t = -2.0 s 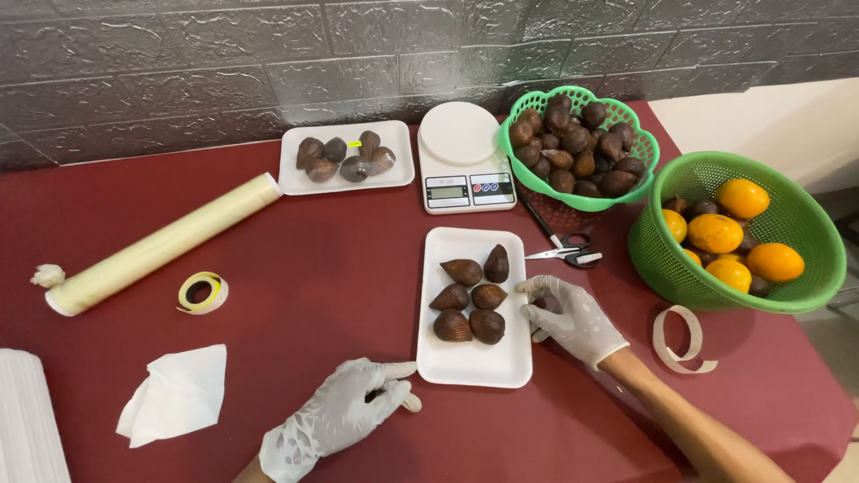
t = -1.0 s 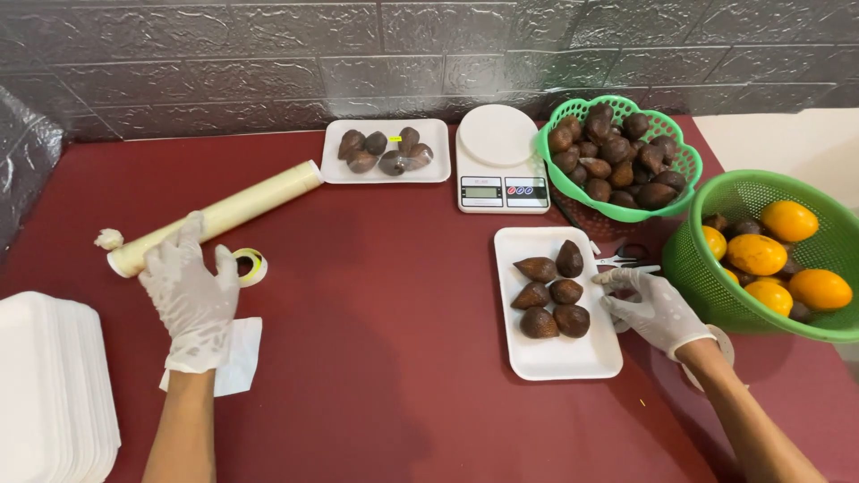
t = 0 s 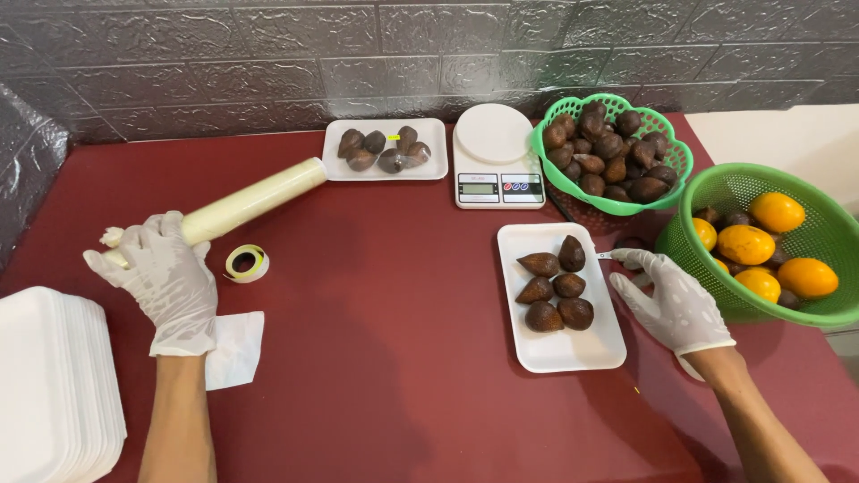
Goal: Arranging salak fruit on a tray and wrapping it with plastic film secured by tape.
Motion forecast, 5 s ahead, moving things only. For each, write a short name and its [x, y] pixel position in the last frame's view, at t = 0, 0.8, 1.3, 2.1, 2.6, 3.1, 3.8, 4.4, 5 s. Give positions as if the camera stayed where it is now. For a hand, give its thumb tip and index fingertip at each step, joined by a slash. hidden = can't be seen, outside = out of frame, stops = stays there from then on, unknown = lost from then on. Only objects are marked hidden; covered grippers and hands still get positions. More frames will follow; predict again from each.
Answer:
roll of plastic cling film: [220, 216] [394, 234] [403, 239] [408, 245] [413, 252] [415, 252] [423, 255] [430, 268] [437, 268]
left hand: [197, 253]/[173, 222] [359, 282]/[334, 242] [397, 311]/[387, 259] [389, 317]/[409, 288] [395, 320]/[414, 291] [391, 316]/[414, 297] [394, 316]/[417, 307] [404, 330]/[428, 309] [416, 336]/[426, 300]
right hand: [614, 280]/[613, 257] [427, 254]/[439, 188] [416, 243]/[409, 202] [432, 241]/[411, 213] [427, 232]/[417, 207] [445, 201]/[424, 175] [466, 181]/[464, 133] [498, 159]/[451, 178] [495, 160]/[460, 167]

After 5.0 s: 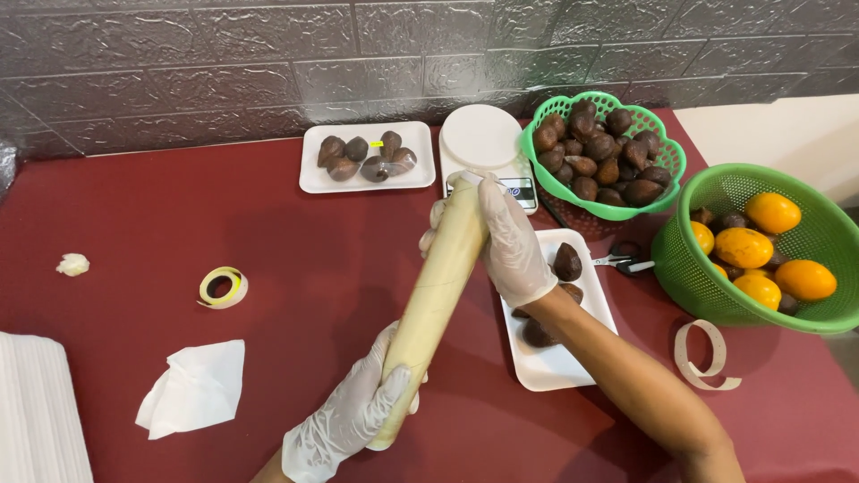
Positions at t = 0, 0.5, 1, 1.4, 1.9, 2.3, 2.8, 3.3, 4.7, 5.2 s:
roll of plastic cling film: [431, 303] [427, 303] [430, 304] [433, 306] [429, 304] [326, 280] [238, 381] [399, 326] [395, 319] [389, 316]
left hand: [411, 368]/[418, 324] [401, 364]/[424, 340] [402, 366]/[427, 349] [405, 371]/[431, 355] [403, 370]/[427, 357] [372, 352]/[369, 292] [347, 342]/[307, 302] [324, 326]/[398, 305] [386, 349]/[394, 297] [379, 339]/[389, 292]
right hand: [490, 180]/[450, 186] [477, 204]/[460, 156] [486, 209]/[467, 148] [464, 226]/[464, 156] [440, 238]/[461, 147] [426, 232]/[405, 200] [375, 292]/[367, 262] [424, 237]/[424, 172] [456, 207]/[425, 179] [421, 239]/[429, 165]

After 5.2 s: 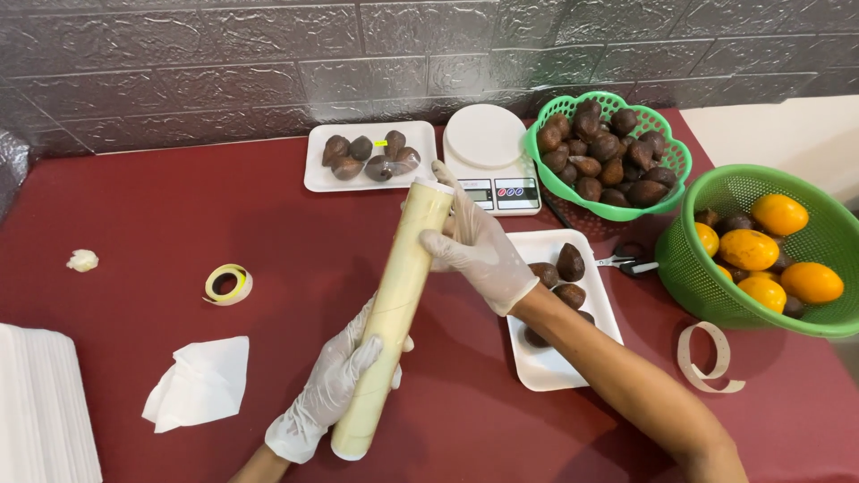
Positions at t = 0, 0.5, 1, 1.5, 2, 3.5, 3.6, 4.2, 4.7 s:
roll of plastic cling film: [392, 314] [391, 310] [389, 310] [386, 308] [383, 307] [377, 306] [374, 304] stops
left hand: [382, 337]/[392, 290] [380, 333]/[392, 285] [380, 332]/[390, 284] [373, 332]/[392, 293] [370, 327]/[386, 291] [371, 321]/[378, 278] [368, 321]/[380, 282] [364, 318]/[373, 276] [366, 323]/[367, 275]
right hand: [424, 237]/[433, 164] [409, 251]/[400, 217] [402, 270]/[401, 197] [410, 268]/[395, 194] [423, 238]/[393, 220] [380, 318]/[359, 256] [385, 313]/[359, 249] [380, 325]/[352, 256] [383, 308]/[355, 264]

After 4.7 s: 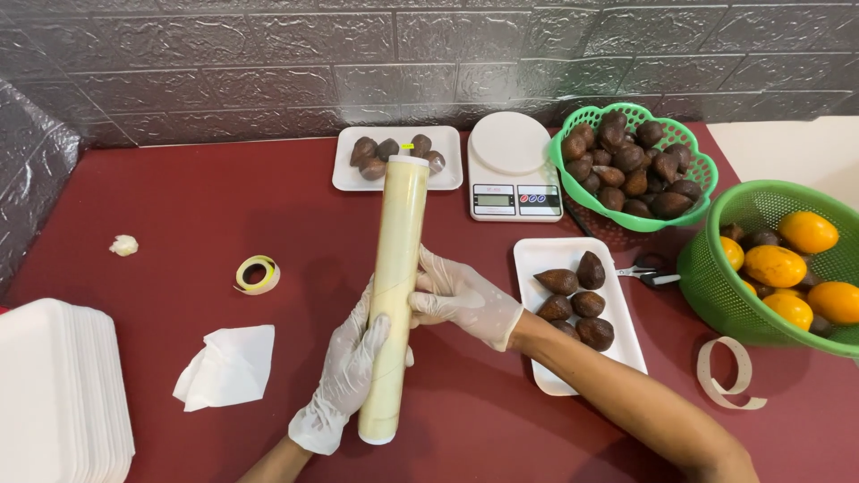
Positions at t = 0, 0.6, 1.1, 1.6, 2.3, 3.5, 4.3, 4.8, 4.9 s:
roll of plastic cling film: [393, 297] [390, 294] [383, 293] [380, 294] [398, 294] [415, 298] [406, 297] [407, 300] [408, 304]
left hand: [388, 316]/[390, 271] [380, 309]/[391, 272] [374, 305]/[389, 279] [374, 306]/[394, 283] [393, 323]/[381, 270] [401, 334]/[388, 279] [397, 329]/[385, 275] [396, 336]/[391, 282] [392, 337]/[398, 287]
right hand: [408, 300]/[381, 259] [402, 301]/[383, 283] [397, 316]/[369, 258] [395, 332]/[368, 260] [463, 214]/[452, 200] [492, 198]/[490, 221] [468, 215]/[459, 225] [476, 204]/[477, 221] [476, 202]/[484, 223]

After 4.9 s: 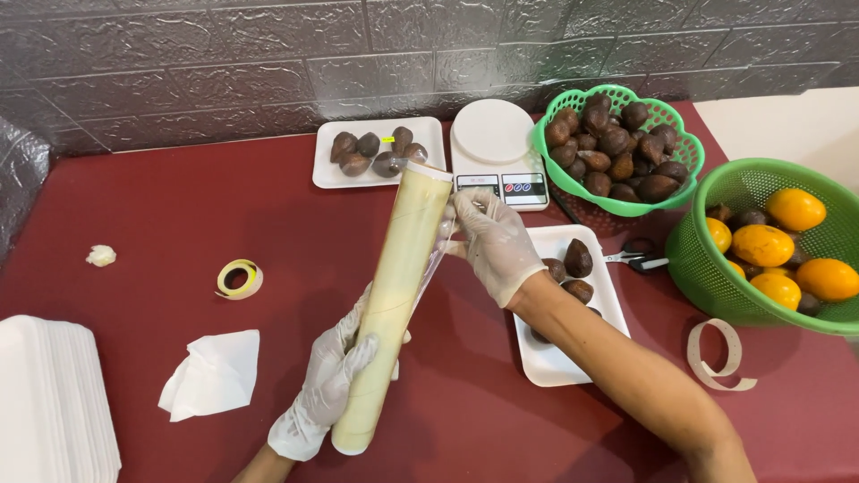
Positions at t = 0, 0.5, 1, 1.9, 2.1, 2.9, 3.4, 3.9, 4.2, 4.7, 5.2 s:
roll of plastic cling film: [391, 303] [385, 301] [373, 291] [368, 297] [375, 305] [397, 318] [360, 292] [339, 283] [343, 285] [327, 286] [303, 277]
left hand: [374, 339]/[381, 286] [367, 331]/[380, 284] [369, 316]/[359, 268] [348, 318]/[379, 299] [354, 323]/[391, 302] [397, 351]/[401, 325] [352, 309]/[362, 291] [335, 302]/[342, 283] [340, 307]/[343, 285] [315, 301]/[350, 297] [300, 295]/[316, 277]
right hand: [455, 196]/[464, 217] [455, 198]/[436, 203] [403, 264]/[398, 276] [407, 257]/[414, 273] [423, 241]/[396, 258] [456, 203]/[454, 225] [389, 283]/[382, 303] [371, 318]/[371, 335] [375, 320]/[382, 338] [382, 300]/[387, 322] [362, 343]/[362, 352]

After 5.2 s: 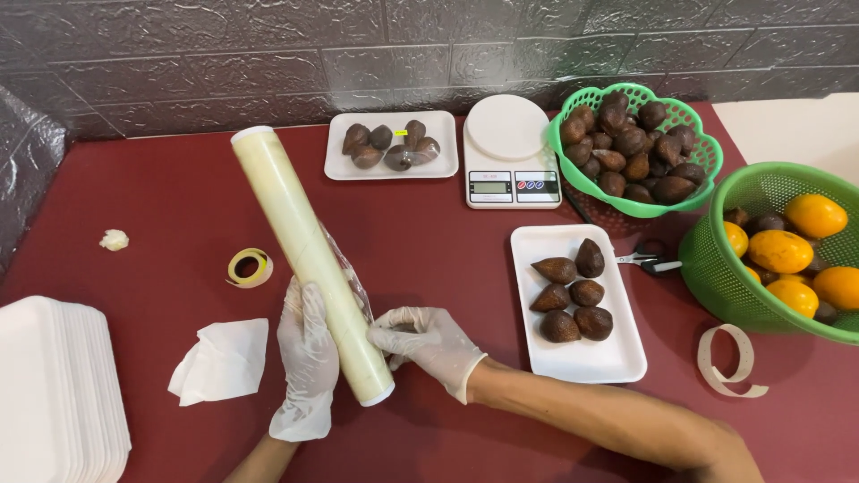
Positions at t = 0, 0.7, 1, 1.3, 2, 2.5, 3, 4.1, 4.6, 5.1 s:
roll of plastic cling film: [314, 267] [315, 270] [317, 260] [312, 267] [379, 299] [383, 303] [371, 301] [382, 307] [377, 300] [350, 299]
left hand: [310, 285]/[326, 268] [335, 282]/[327, 273] [323, 280]/[312, 253] [296, 275]/[330, 256] [385, 338]/[393, 288] [387, 339]/[393, 289] [362, 332]/[388, 300] [386, 350]/[391, 297] [371, 320]/[395, 295] [358, 302]/[372, 307]
right hand: [371, 335]/[370, 344] [385, 314]/[394, 324] [387, 313]/[397, 320] [387, 313]/[396, 321] [477, 188]/[434, 218] [470, 200]/[469, 212] [479, 200]/[481, 209] [436, 263]/[389, 271] [446, 264]/[440, 287] [453, 248]/[447, 268]

